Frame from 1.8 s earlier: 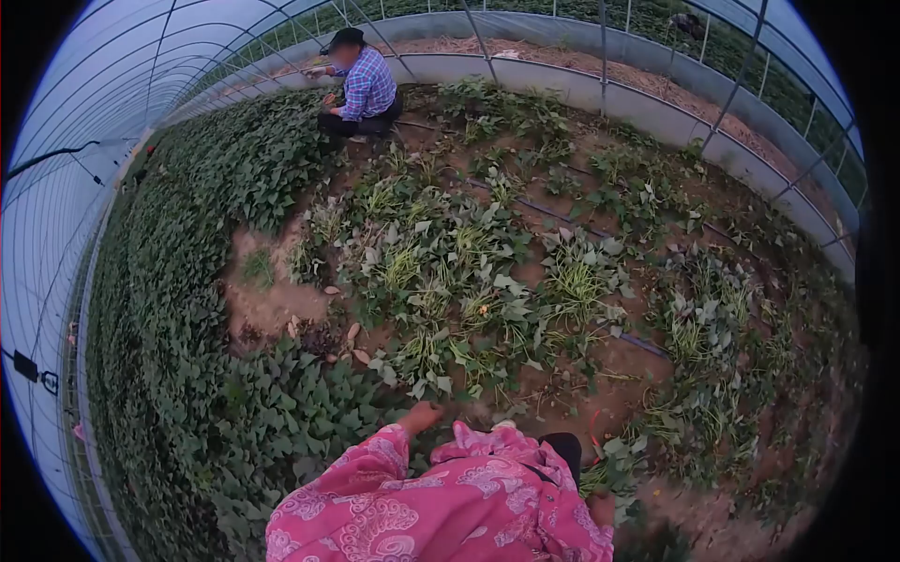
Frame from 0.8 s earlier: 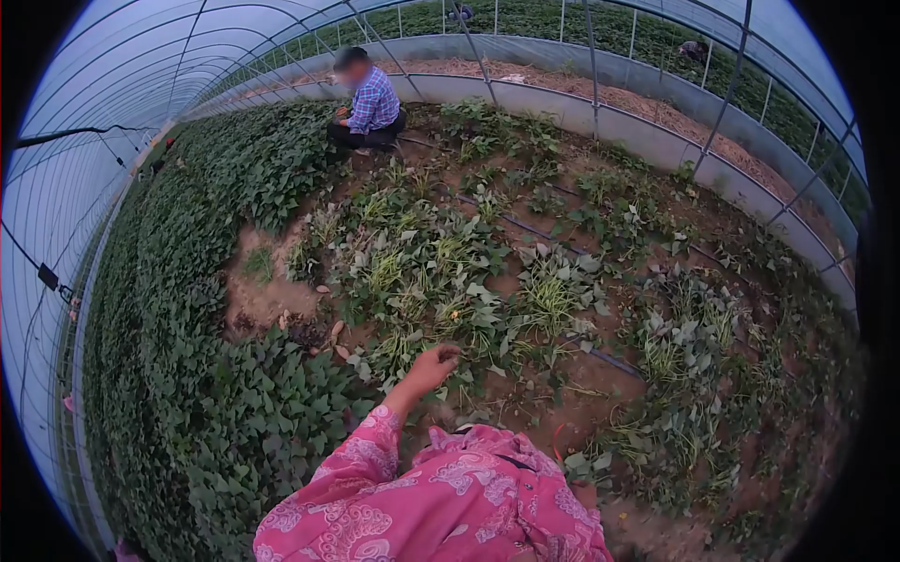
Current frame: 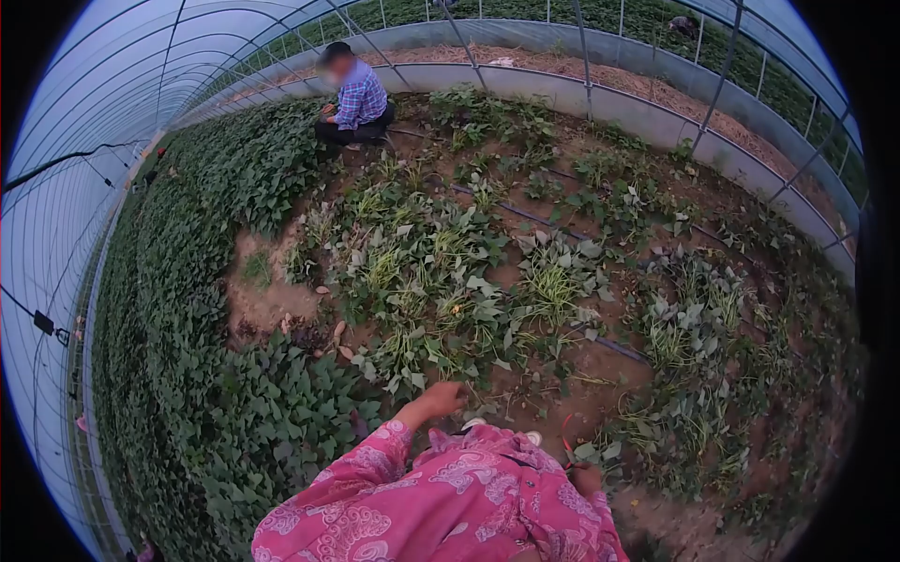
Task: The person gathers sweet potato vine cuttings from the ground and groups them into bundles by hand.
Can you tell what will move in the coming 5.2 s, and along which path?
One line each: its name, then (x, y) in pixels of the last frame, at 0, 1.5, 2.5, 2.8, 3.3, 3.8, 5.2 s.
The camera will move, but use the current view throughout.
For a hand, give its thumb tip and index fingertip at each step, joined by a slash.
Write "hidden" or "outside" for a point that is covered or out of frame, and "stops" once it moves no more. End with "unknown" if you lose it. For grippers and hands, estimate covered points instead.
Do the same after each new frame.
left hand: (465, 402)/(466, 392) (475, 428)/(532, 108) (541, 416)/(571, 356) outside/(683, 275) (688, 444)/(715, 368) (588, 408)/(624, 324) (467, 336)/(479, 348)
right hand: (572, 472)/(573, 468) (708, 406)/(767, 279) (622, 434)/(627, 405) (676, 452)/(702, 356) (759, 426)/(729, 416) (710, 384)/(657, 366) (520, 393)/(529, 368)

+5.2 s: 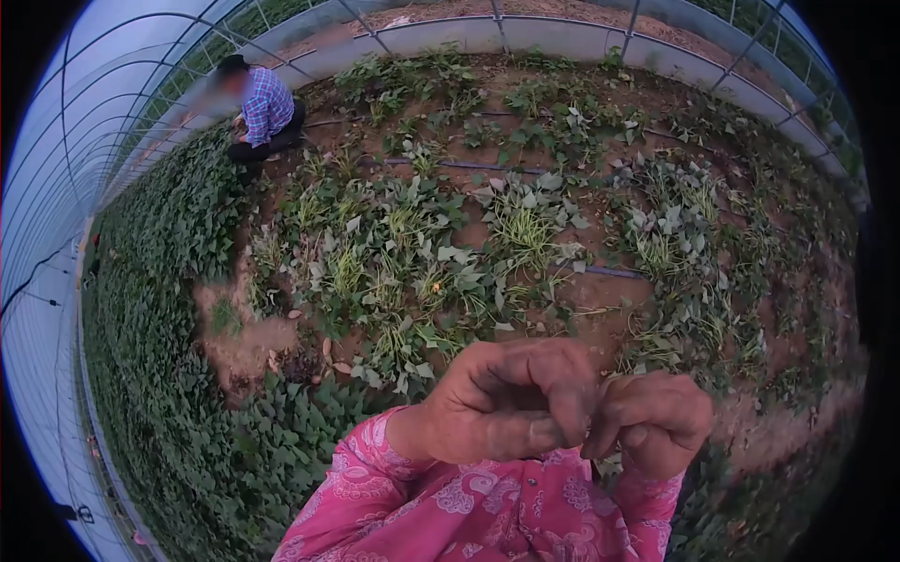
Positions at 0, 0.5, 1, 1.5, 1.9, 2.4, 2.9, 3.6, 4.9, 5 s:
leafy sweet potato vine bundle: (667, 242) (667, 242) (667, 242) (667, 242) (667, 242) (667, 242) (658, 235) (660, 227) (683, 231) (686, 230)
left hand: (555, 432)/(566, 430) (770, 327)/(772, 303) (811, 349)/(816, 321) (745, 142)/(743, 141) (678, 199)/(673, 204) (661, 252)/(656, 258) (637, 249)/(634, 258) (639, 242)/(640, 253) (666, 246)/(654, 252) (670, 247)/(660, 252)
right hand: (618, 447)/(620, 413) (708, 359)/(700, 340) (689, 348)/(683, 337) (707, 262)/(701, 259) (710, 247)/(704, 247) (692, 258)/(688, 261) (655, 252)/(661, 253) (651, 246)/(646, 249) (681, 245)/(689, 251) (678, 242)/(683, 250)

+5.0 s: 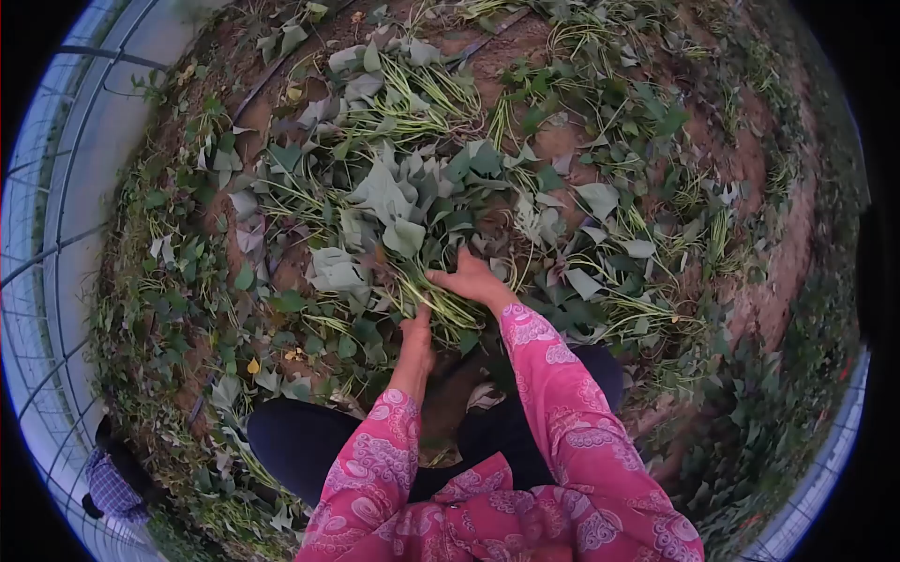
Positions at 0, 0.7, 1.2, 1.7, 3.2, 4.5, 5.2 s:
leafy sweet potato vine bundle: (419, 246) (481, 236) (426, 40) (320, 181) (256, 297) hidden hidden
long-stemmed sweet potato vine bundle: (262, 453) (262, 453) (262, 453) (262, 453) (262, 453) (255, 449) (259, 429)
left hand: (427, 299)/(426, 303) (534, 348)/(511, 301) (448, 206)/(391, 116) (318, 287)/(317, 267) (300, 459)/(278, 454) (296, 464)/(292, 477) (297, 492)/(300, 492)
right hand: (432, 274)/(465, 243) (540, 270)/(520, 258) (515, 114)/(504, 107) (414, 141)/(429, 122) (209, 286)/(210, 263) (267, 474)/(266, 458) (273, 440)/(265, 422)

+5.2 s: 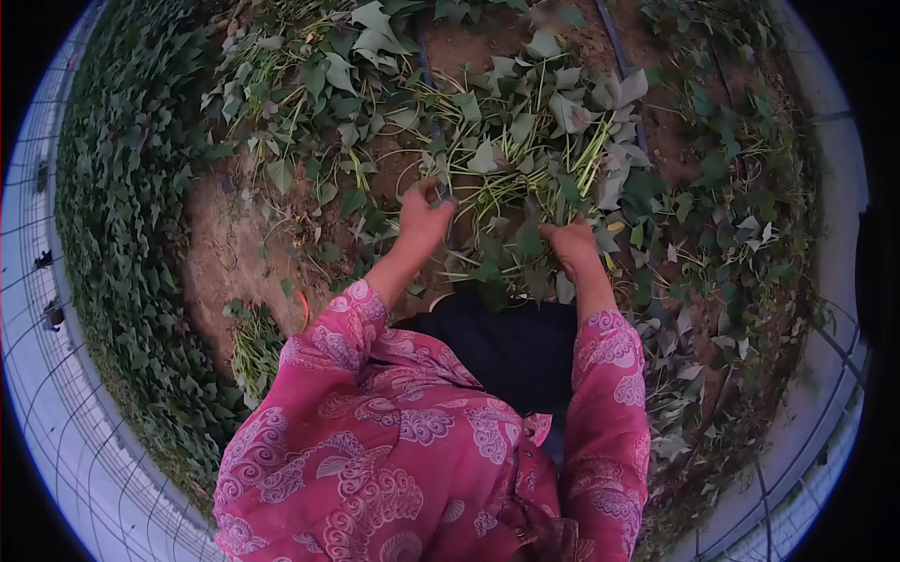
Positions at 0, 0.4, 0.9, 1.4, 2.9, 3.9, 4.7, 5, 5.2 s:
long-stemmed sweet potato vine bundle: (555, 169) (550, 190) (553, 192) (559, 197) (556, 196) (571, 191) (614, 189) (630, 201) (644, 202)
left hand: (453, 205)/(443, 186) (490, 215)/(490, 220) (534, 241)/(533, 226) (532, 219)/(535, 213) (533, 223)/(529, 217) (554, 230)/(546, 227) (583, 236)/(580, 206) (506, 169)/(493, 142) (504, 165)/(492, 146)
right hand: (544, 231)/(565, 219) (546, 225)/(558, 218) (555, 207)/(556, 206) (563, 203)/(558, 203) (562, 202)/(570, 204) (574, 219)/(574, 211) (608, 215)/(601, 212) (642, 216)/(637, 213) (665, 217)/(662, 214)

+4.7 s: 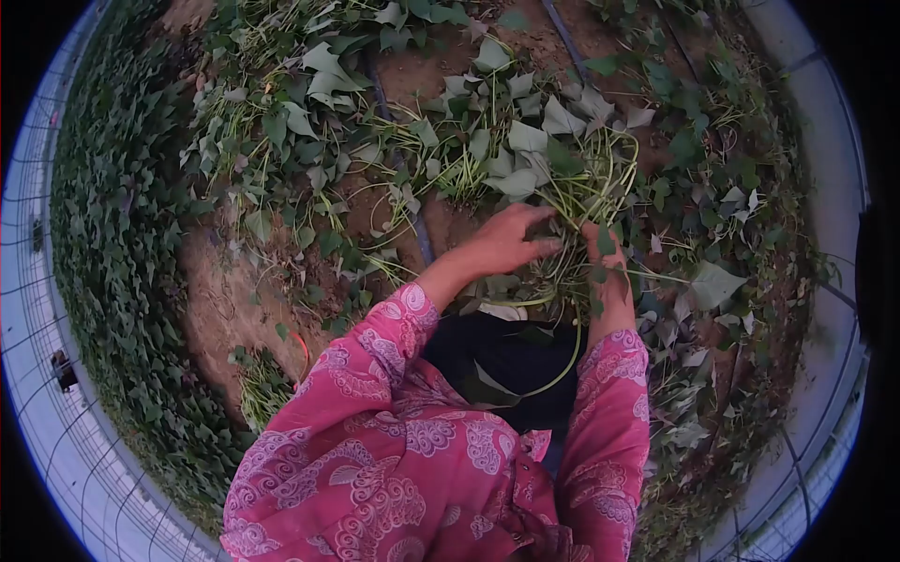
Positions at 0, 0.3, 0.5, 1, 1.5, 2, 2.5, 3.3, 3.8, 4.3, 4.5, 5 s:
long-stemmed sweet potato vine bundle: (579, 190) (601, 198) (613, 197) (612, 200) (608, 200) (611, 198) (605, 198) (598, 188) (670, 175) (738, 289) (755, 365) (662, 420)
small bunch of vine cuttings: (415, 155) (415, 155) (415, 155) (415, 155) (380, 148) (345, 152) (380, 165) (627, 184) hidden hidden hidden hidden
left hand: (549, 244)/(543, 214) (472, 188)/(454, 164) (469, 185)/(455, 167) (399, 182)/(379, 171) (356, 180)/(361, 167) (339, 198)/(340, 188) (370, 196)/(370, 193) (501, 182)/(504, 170) (637, 313)/(658, 270) (697, 374)/(696, 349) (702, 452)/(712, 426) (635, 403)/(627, 387)
right hand: (574, 218)/(570, 215) (613, 212)/(608, 209) (635, 209)/(631, 205) (634, 209)/(631, 206) (636, 204)/(624, 201) (633, 207)/(624, 203) (629, 206)/(620, 203) (619, 203)/(612, 197) (633, 286)/(648, 261) (660, 390)/(710, 374) (689, 437)/(722, 440) (632, 453)/(651, 450)

